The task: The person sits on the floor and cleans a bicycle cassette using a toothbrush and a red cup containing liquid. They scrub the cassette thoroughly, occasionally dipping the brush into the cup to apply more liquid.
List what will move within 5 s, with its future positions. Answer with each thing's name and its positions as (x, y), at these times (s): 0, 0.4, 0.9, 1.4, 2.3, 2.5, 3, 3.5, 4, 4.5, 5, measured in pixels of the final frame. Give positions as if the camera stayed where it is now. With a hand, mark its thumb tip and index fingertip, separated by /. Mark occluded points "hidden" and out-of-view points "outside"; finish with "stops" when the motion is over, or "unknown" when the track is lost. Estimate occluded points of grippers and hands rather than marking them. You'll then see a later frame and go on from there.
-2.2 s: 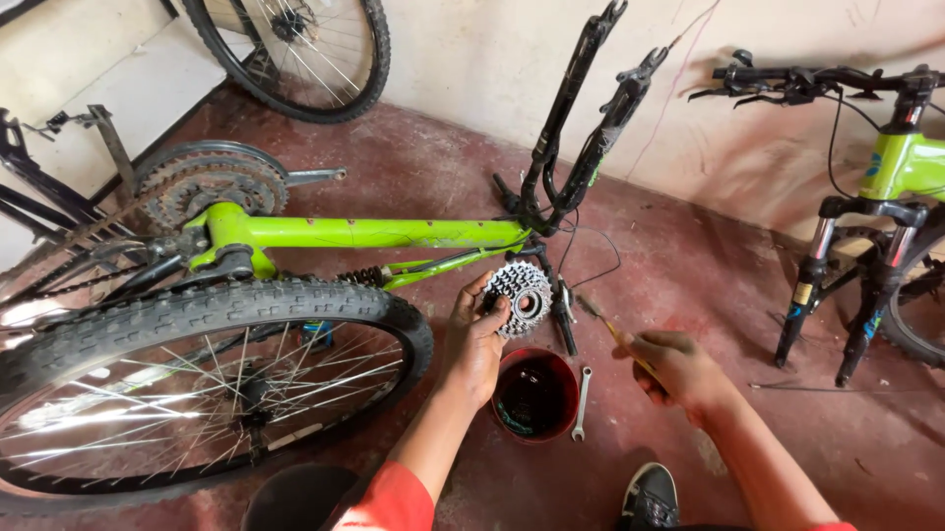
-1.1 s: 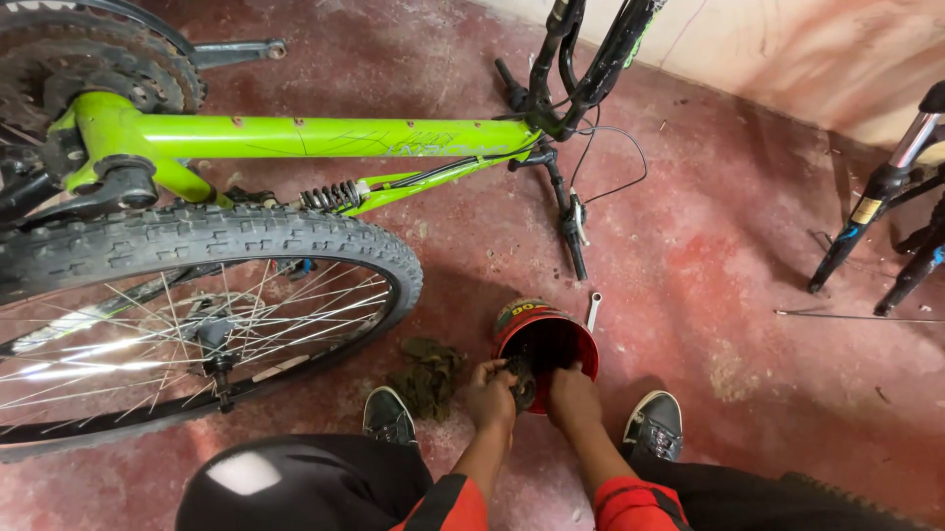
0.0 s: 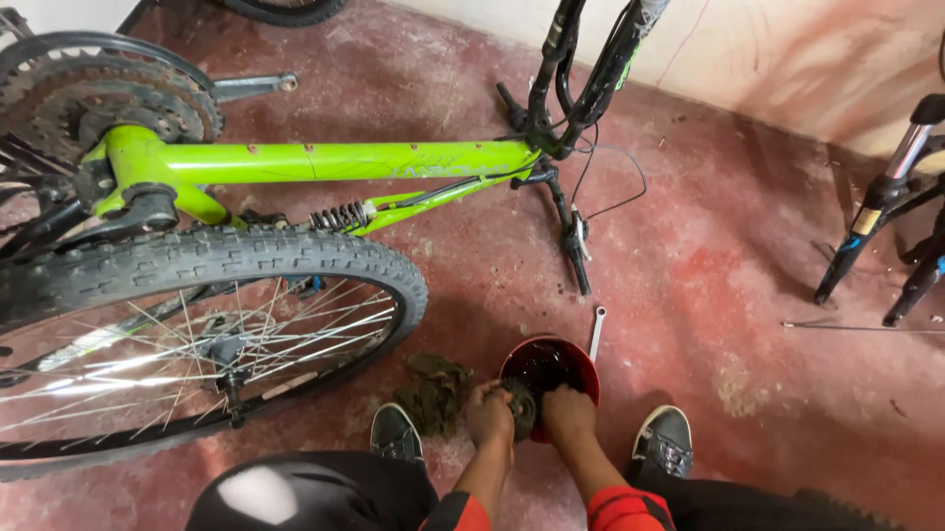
metal bicycle cassette: (517, 409) (519, 398) (544, 404) (562, 392) (595, 412) (601, 416) (583, 396) (598, 406) (600, 401) (603, 405) (580, 376)
yellow toothbrush: hidden hidden (654, 403) (663, 412) (632, 408) (640, 403) (665, 374) (669, 365) (667, 360) (651, 366) (674, 365)
left hand: (501, 397)/(504, 386) (506, 375)/(495, 370) (578, 435)/(522, 353) (573, 440)/(562, 361) (615, 463)/(622, 389) (622, 467)/(625, 391) (629, 438)/(604, 354) (639, 442)/(617, 359) (641, 426)/(610, 339) (640, 434)/(615, 352) (613, 395)/(577, 320)
right hand: (553, 402)/(559, 410) (572, 405)/(576, 397) (674, 419)/(667, 406) (692, 433)/(682, 432) (648, 414)/(664, 418) (659, 408)/(676, 416) (679, 385)/(691, 390) (683, 371)/(695, 383) (673, 368)/(685, 386) (662, 376)/(670, 392) (676, 369)/(690, 395)

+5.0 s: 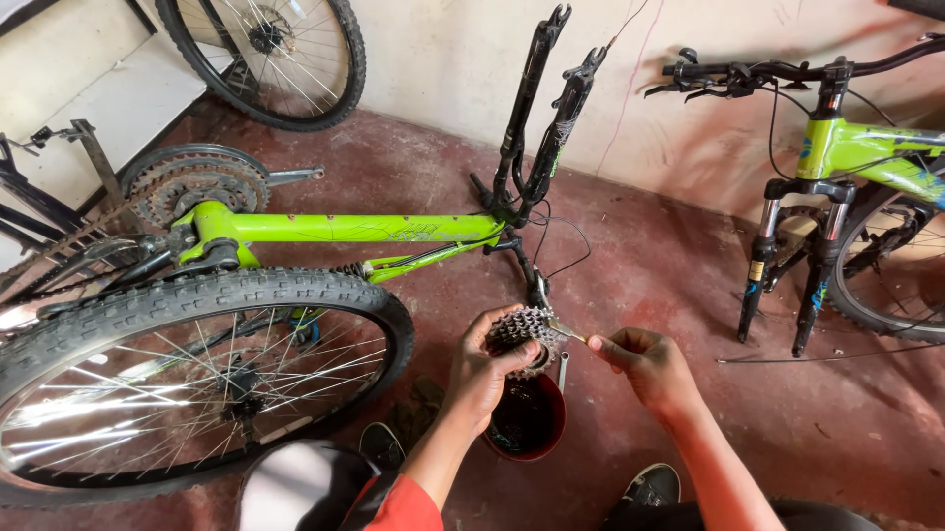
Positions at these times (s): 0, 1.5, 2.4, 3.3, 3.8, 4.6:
metal bicycle cassette: (524, 341) (535, 356) (542, 360) (541, 356) (539, 347) (536, 356)
yellow toothbrush: (589, 341) (572, 354) (578, 346) (599, 339) (588, 333) (565, 353)
left hand: (542, 347)/(522, 308) (555, 375)/(540, 323) (560, 377)/(548, 326) (544, 371)/(538, 323) (545, 379)/(524, 323) (555, 384)/(546, 331)
right hand: (590, 342)/(602, 360) (583, 359)/(589, 365) (591, 351)/(596, 355) (608, 340)/(623, 362) (599, 337)/(605, 357) (575, 360)/(582, 367)

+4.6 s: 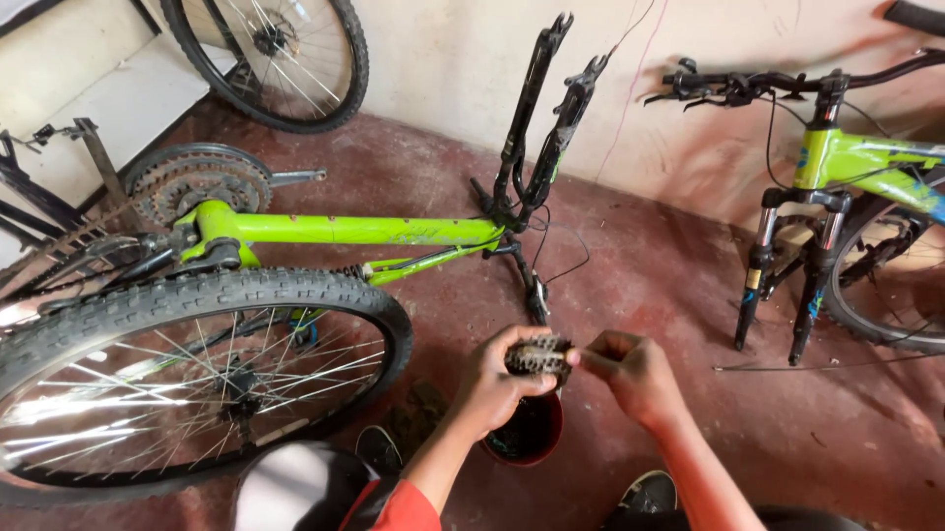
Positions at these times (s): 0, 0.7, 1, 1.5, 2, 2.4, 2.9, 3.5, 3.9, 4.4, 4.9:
metal bicycle cassette: (539, 358) (540, 362) (541, 357) (532, 368) (540, 373) (539, 374) (554, 377) (551, 370) (530, 362) (503, 420) (519, 442)
yellow toothbrush: (567, 355) (566, 358) (594, 347) (584, 353) (578, 355) (575, 352) (575, 352) (586, 352) (612, 339) (532, 413) (536, 420)
red cup: (523, 426) (523, 426) (523, 426) (523, 426) (523, 426) (523, 426) (523, 426) (523, 426) (523, 426) (523, 426) (514, 394)
left hand: (557, 386)/(549, 333) (562, 390)/(553, 339) (560, 385)/(549, 333) (536, 391)/(543, 343) (541, 398)/(549, 348) (545, 398)/(539, 347) (556, 398)/(563, 346) (565, 388)/(561, 339) (553, 383)/(543, 339) (518, 430)/(501, 410) (528, 454)/(519, 431)
right hand: (578, 362)/(585, 370) (577, 365)/(586, 369) (608, 354)/(613, 357) (593, 354)/(603, 370) (584, 356)/(600, 369) (582, 354)/(595, 369) (584, 356)/(589, 368) (593, 357)/(606, 364) (621, 342)/(628, 360) (547, 423)/(540, 412) (550, 444)/(555, 436)

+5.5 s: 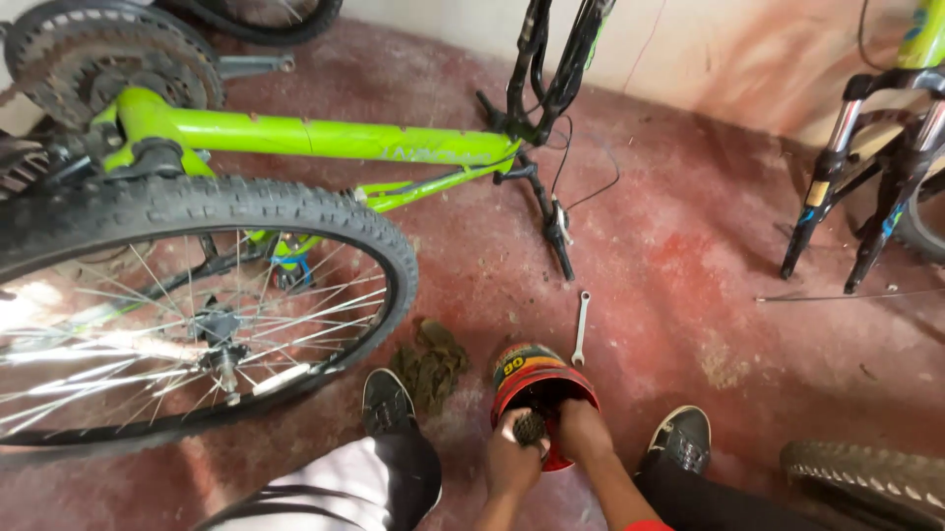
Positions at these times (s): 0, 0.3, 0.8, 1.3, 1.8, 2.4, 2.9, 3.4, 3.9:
metal bicycle cassette: (529, 428) (525, 416) (515, 368) (547, 331) (579, 332) (573, 335) (590, 353) (586, 350) (583, 341)
yellow toothbrush: (561, 401) (564, 407) (607, 386) (660, 345) (631, 329) (625, 319) (633, 324) (651, 320) (637, 318)
left hand: (539, 445)/(530, 415) (534, 432)/(517, 404) (541, 399)/(505, 353) (556, 365)/(534, 314) (605, 369)/(594, 291) (597, 370)/(585, 301) (605, 389)/(585, 308) (595, 385)/(607, 314) (592, 378)/(606, 308)
right hand: (562, 422)/(566, 419) (577, 416)/(575, 411) (631, 401)/(617, 386) (690, 356)/(688, 371) (641, 328)/(637, 341) (639, 324)/(641, 335) (641, 328)/(650, 340) (665, 324)/(676, 335) (648, 322)/(658, 339)

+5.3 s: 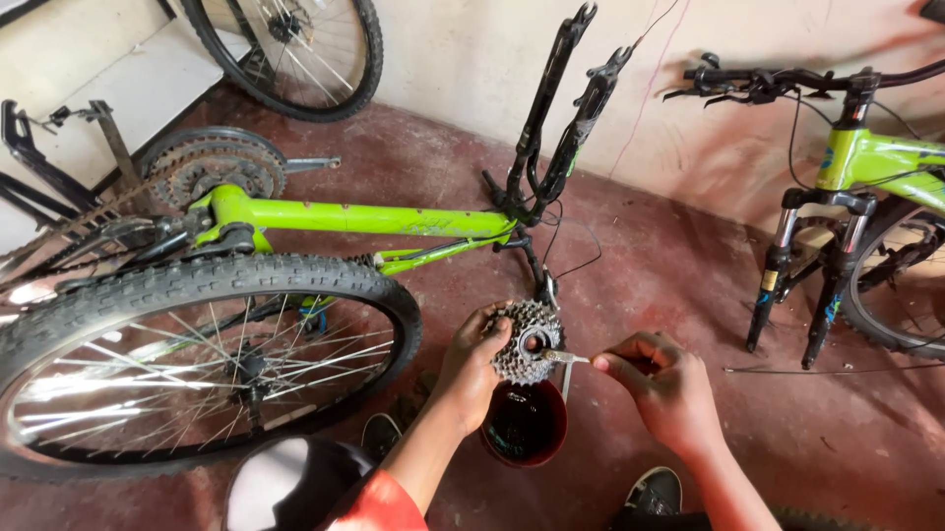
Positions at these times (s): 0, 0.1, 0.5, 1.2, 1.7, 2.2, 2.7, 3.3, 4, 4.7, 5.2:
metal bicycle cassette: (526, 341) (529, 340) (522, 330) (532, 353) (510, 326) (528, 345) (526, 334) (523, 333) (527, 332) (557, 350) (530, 355)
yellow toothbrush: (588, 360) (585, 361) (584, 356) (586, 364) (551, 366) (586, 354) (550, 384) (544, 381) (580, 378) (630, 354) (615, 340)
left hand: (508, 327)/(511, 304) (510, 330)/(512, 306) (518, 326)/(514, 297) (536, 366)/(535, 335) (516, 335)/(507, 307) (529, 360)/(531, 330) (531, 346)/(530, 316) (527, 343)/(524, 315) (531, 339)/(524, 312) (531, 332)/(536, 308) (492, 315)/(537, 323)
right hand: (601, 366)/(609, 366) (595, 365)/(605, 366) (592, 360)/(612, 372) (596, 372)/(603, 363) (556, 388)/(560, 389) (594, 365)/(607, 360) (555, 410)/(567, 400) (553, 409)/(560, 412) (591, 389)/(578, 407) (603, 362)/(606, 365) (593, 355)/(580, 370)

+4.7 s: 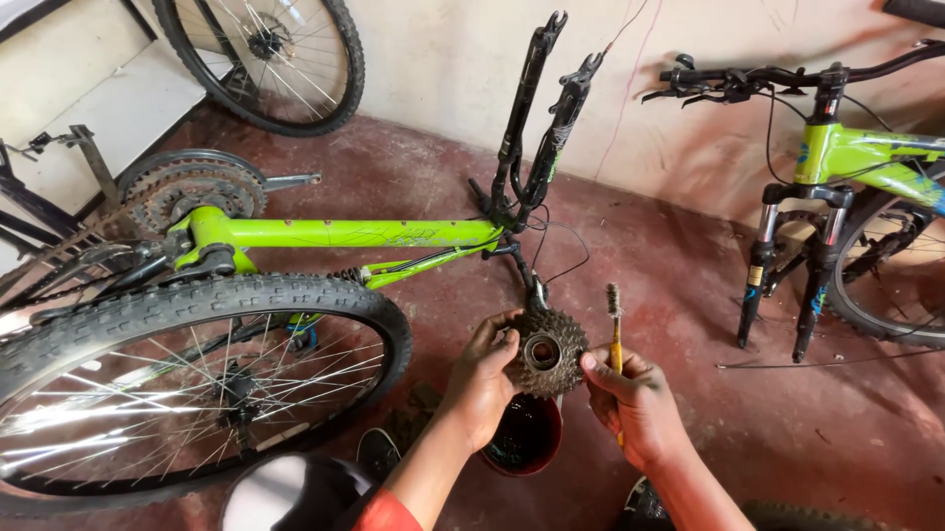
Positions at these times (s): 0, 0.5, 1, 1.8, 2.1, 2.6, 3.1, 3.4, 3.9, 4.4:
metal bicycle cassette: (543, 354) (517, 360) (500, 343) (520, 361) (527, 370) (525, 373) (516, 363) (513, 369) (494, 357) (518, 433)
yellow toothbrush: (616, 354) (598, 342) (558, 361) (577, 349) (545, 362) (563, 355) (522, 383) (530, 382) (533, 400) (534, 410)
left hand: (516, 337)/(521, 313) (478, 321)/(523, 327) (462, 308)/(507, 302) (491, 316)/(538, 328) (505, 322)/(542, 340) (506, 328)/(539, 343) (487, 340)/(511, 337) (482, 344)/(504, 344) (483, 321)/(485, 322) (508, 402)/(510, 414)
right hand: (590, 364)/(592, 367) (577, 357)/(565, 373) (566, 377)/(565, 378) (590, 352)/(589, 357) (557, 364)/(560, 373) (573, 358)/(593, 367) (531, 392)/(541, 424) (540, 389)/(558, 400) (591, 376)/(597, 377) (546, 420)/(544, 420)

